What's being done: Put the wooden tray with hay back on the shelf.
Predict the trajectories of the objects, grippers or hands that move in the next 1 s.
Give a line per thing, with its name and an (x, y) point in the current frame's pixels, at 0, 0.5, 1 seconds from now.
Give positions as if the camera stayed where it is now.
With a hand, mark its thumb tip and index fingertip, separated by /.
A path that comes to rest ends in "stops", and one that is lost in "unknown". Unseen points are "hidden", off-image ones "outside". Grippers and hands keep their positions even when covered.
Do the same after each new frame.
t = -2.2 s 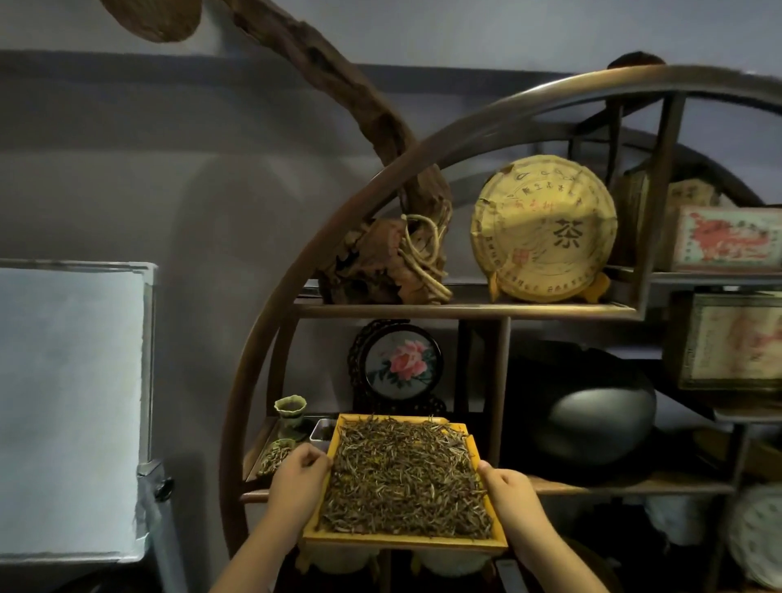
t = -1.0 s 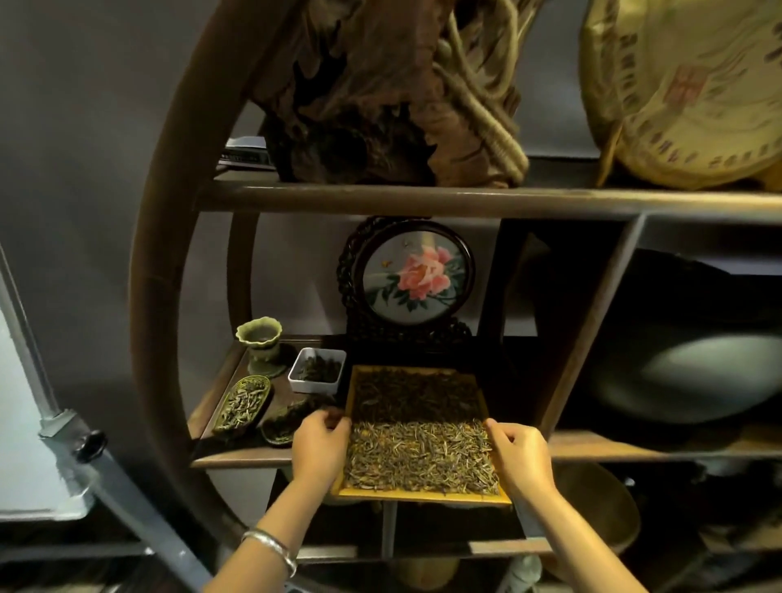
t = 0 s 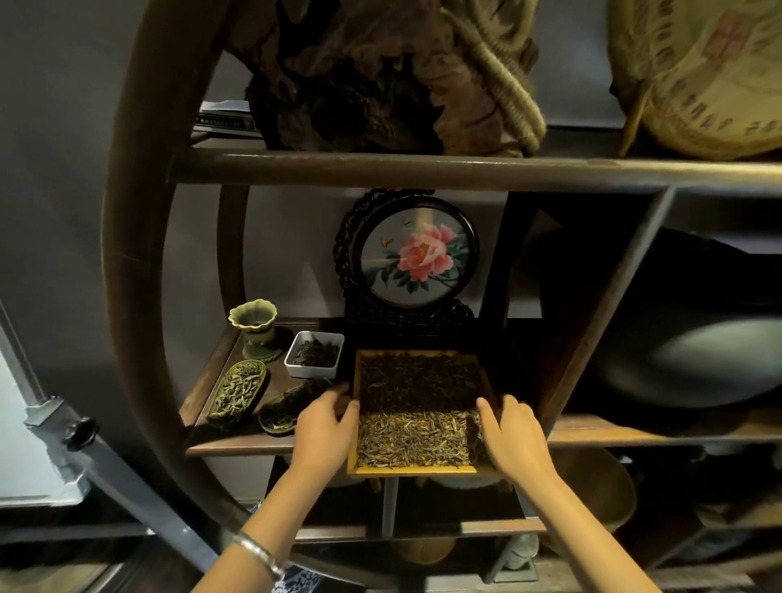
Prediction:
square wooden tray full of dried tea leaves: (418, 410) (426, 410) (425, 392)
left hand: (352, 399)/(345, 383) (373, 483)/(356, 463) (368, 456)/(351, 444)
right hand: (482, 400)/(498, 404) (482, 488)/(494, 466) (481, 455)/(491, 449)

